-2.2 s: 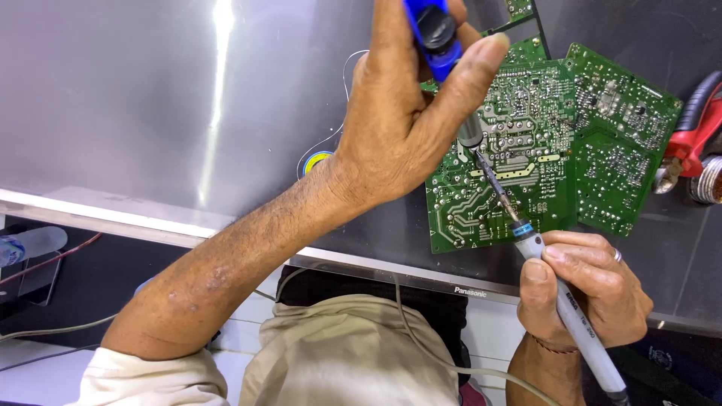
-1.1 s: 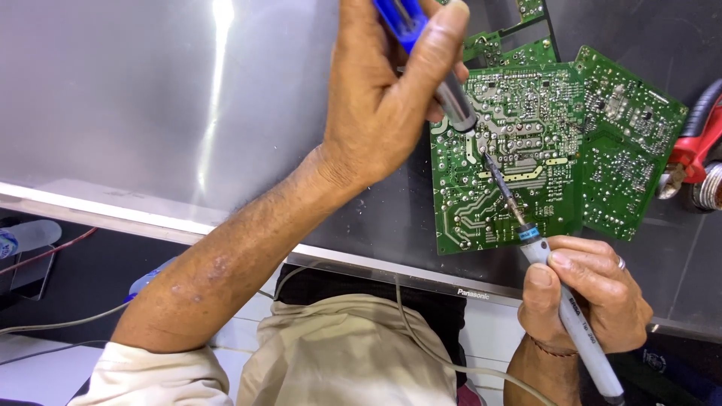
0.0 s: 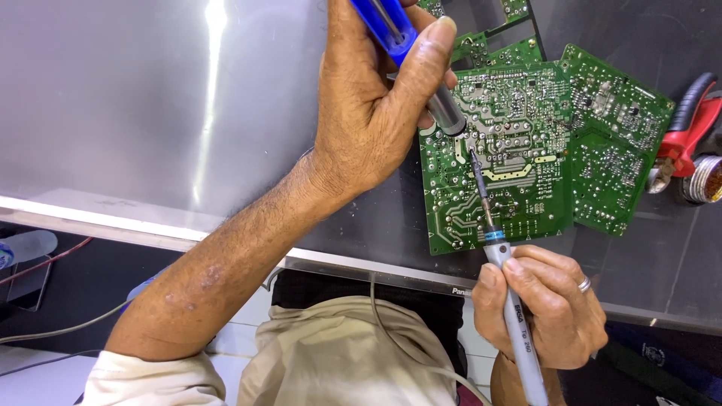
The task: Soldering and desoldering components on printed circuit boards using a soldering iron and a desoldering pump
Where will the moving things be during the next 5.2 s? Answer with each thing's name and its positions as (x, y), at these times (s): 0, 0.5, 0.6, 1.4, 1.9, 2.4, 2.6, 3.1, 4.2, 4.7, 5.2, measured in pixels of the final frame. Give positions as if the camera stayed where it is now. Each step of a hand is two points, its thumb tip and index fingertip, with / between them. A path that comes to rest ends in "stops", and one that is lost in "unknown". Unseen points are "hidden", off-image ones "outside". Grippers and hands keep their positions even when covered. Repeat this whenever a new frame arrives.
blue and silver desoldering pump: (405, 53) (405, 51) (405, 52) (365, 14) (412, 49) (435, 55) (439, 44) (454, 14) (421, 54) (422, 62) (384, 38)
grey-handled soldering iron: (505, 276) (526, 273) (526, 274) (533, 272) (533, 273) (514, 276) (517, 276) (524, 276) stops
left hand: (439, 37)/outside (440, 37)/outside (442, 35)/outside (367, 12)/outside outside/(467, 18) outside/(477, 34) outside/(484, 24) outside/(510, 5) (466, 34)/outside (471, 47)/(422, 6) (424, 15)/outside
right hand: (490, 265)/(506, 271) (515, 271)/(536, 270) (515, 270)/(537, 270) (524, 268)/(541, 266) (521, 269)/(540, 268) (502, 268)/(521, 271) (503, 270)/(525, 270) (509, 272)/(532, 269) stops

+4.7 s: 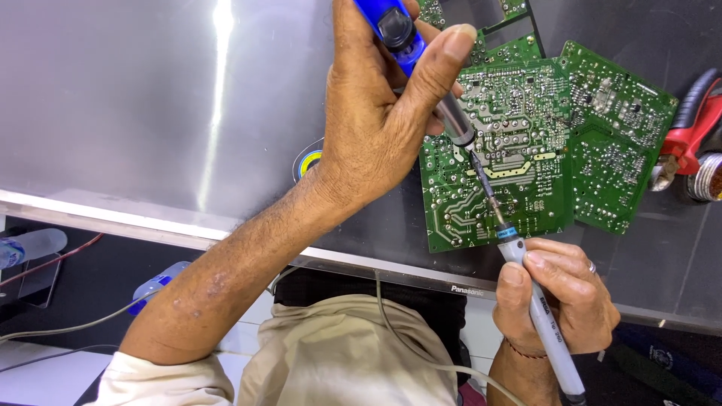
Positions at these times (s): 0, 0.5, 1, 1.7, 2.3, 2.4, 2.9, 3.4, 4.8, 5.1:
blue and silver desoldering pump: (413, 59) (375, 36) (394, 51) stops
grey-handled soldering iron: (523, 274) (521, 274) (518, 272) (508, 273) (531, 272) (536, 269) (601, 225) (611, 174) stops
left hand: (460, 43)/(413, 3) (414, 13)/outside (436, 27)/outside (440, 31)/outside (440, 28)/outside (439, 31)/outside (442, 29)/outside (439, 27)/outside (437, 32)/outside (441, 30)/outside
right hand: (508, 270)/(532, 266) (510, 271)/(533, 266) (506, 274)/(529, 268) (494, 267)/(516, 267) (521, 269)/(538, 266) (528, 266)/(545, 263) (604, 210)/(606, 214) (621, 165)/(619, 164) (618, 167)/(618, 171) (616, 168)/(620, 166)

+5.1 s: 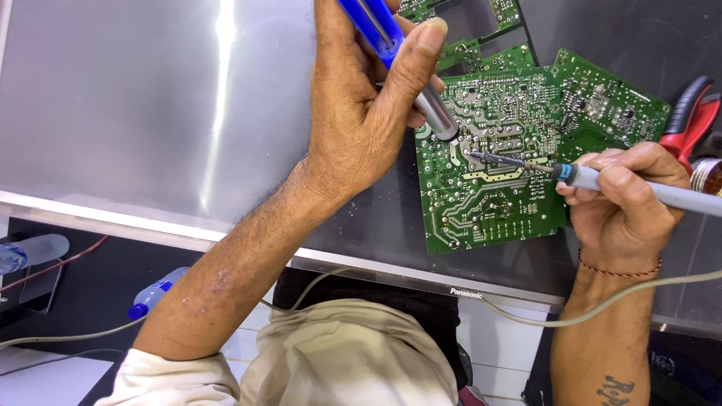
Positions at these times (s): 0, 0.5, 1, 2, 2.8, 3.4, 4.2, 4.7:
blue and silver desoldering pump: (393, 55) (397, 54) (397, 57) (363, 41) (402, 93) (401, 96) (408, 103) (411, 103)
grey-handled soldering iron: (601, 180) (605, 181) (604, 180) (603, 179) (601, 178) (602, 184) (610, 178) (619, 143)
left hand: (431, 38)/(396, 6) (435, 34)/outside (436, 38)/(398, 9) (400, 2)/outside (442, 108)/(409, 74) (440, 109)/(406, 79) (449, 111)/(414, 70) (447, 110)/(416, 67)
right hand: (607, 171)/(611, 169) (610, 171)/(613, 175) (609, 170)/(612, 177) (606, 171)/(611, 177) (608, 165)/(608, 170) (608, 173)/(608, 175) (620, 169)/(619, 166) (624, 130)/(618, 132)

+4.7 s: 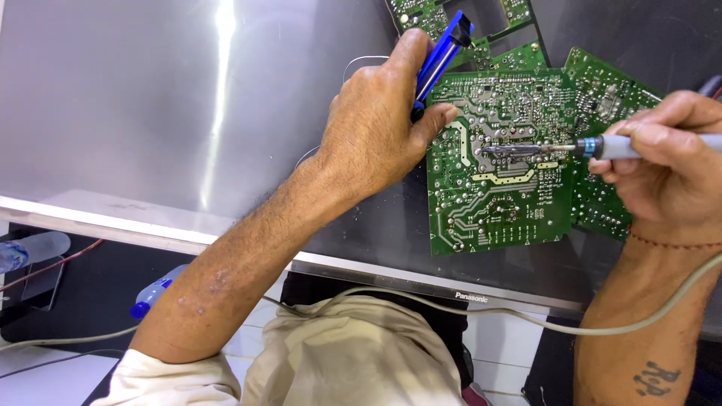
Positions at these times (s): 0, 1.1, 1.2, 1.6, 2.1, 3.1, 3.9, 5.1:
grey-handled soldering iron: (632, 145) (629, 186) (630, 192) (573, 275) (524, 281) (500, 282) (534, 283) (579, 261)
left hand: (456, 111)/(425, 67) (455, 115)/(424, 71) (455, 113)/(424, 73) (453, 113)/(422, 76) (453, 114)/(421, 79) (455, 117)/(425, 80) (454, 118)/(424, 81) (456, 119)/(424, 87)
right hand: (637, 132)/(630, 134) (643, 177)/(640, 176) (641, 183)/(642, 183) (568, 261)/(586, 267) (512, 278)/(532, 269) (487, 278)/(503, 276) (528, 274)/(543, 276) (588, 248)/(586, 249)

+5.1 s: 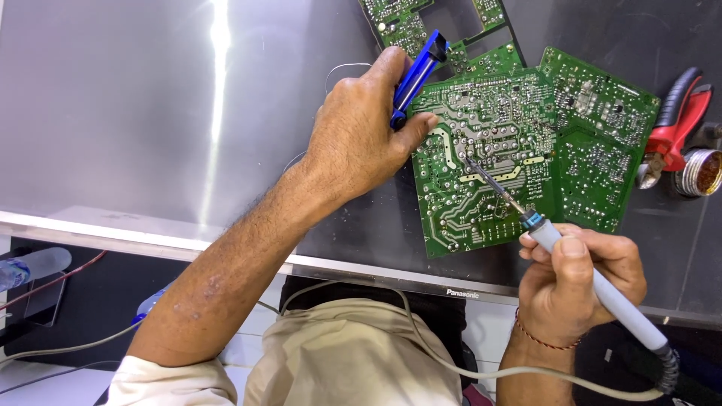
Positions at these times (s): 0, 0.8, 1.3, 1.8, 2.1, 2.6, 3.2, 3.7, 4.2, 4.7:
blue and silver desoldering pump: (399, 113) (399, 111) (398, 111) (398, 111) (400, 110) (399, 111) (400, 112) (398, 110) (397, 111) (389, 99)
grey-handled soldering iron: (563, 253) (538, 269) (516, 275) (516, 275) (511, 277) (494, 279) (497, 277) (507, 276) (523, 274) (526, 272)
left hand: (437, 120)/(404, 91) (436, 120)/(403, 87) (435, 122)/(401, 87) (436, 121)/(403, 85) (436, 118)/(403, 86) (436, 121)/(404, 88) (437, 120)/(403, 89) (436, 118)/(403, 89) (437, 119)/(403, 90) (450, 102)/(401, 81)
right hand: (571, 239)/(570, 241) (538, 257)/(548, 259) (507, 265)/(525, 269) (510, 271)/(529, 271) (504, 271)/(522, 273) (483, 271)/(502, 275) (486, 272)/(507, 272) (499, 272)/(517, 273) (521, 261)/(530, 261) (524, 260)/(538, 264)

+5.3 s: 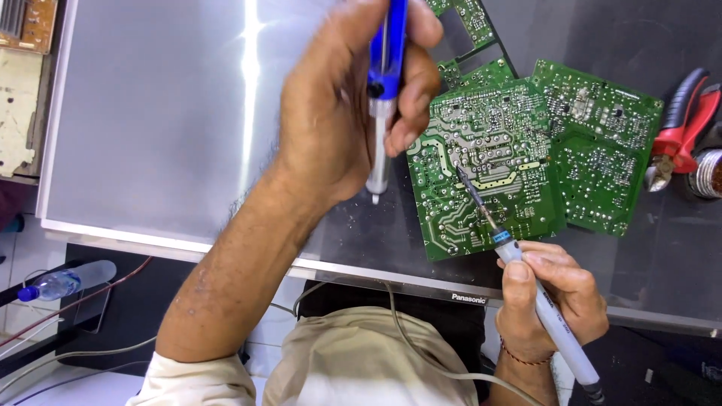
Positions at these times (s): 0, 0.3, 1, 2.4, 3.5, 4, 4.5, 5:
blue and silver desoldering pump: (382, 90) (422, 64) (450, 30) (392, 61) (399, 79) (342, 53) (373, 69) (374, 71)
grey-handled soldering iron: (521, 274) (520, 276) (517, 274) (509, 277) (510, 277) (510, 277) (506, 277) (492, 281)
left hand: outside/(432, 43) outside/(482, 44) outside/(470, 12) (431, 48)/(408, 24) (438, 67)/(413, 47) (360, 14)/(339, 12) (407, 47)/(383, 31) (408, 52)/(385, 33)
right hand: (514, 263)/(531, 266) (516, 262)/(529, 266) (512, 263)/(525, 267) (502, 272)/(516, 273) (500, 274)/(517, 271) (502, 275)/(520, 273) (497, 277)/(515, 275) (485, 276)/(502, 281)

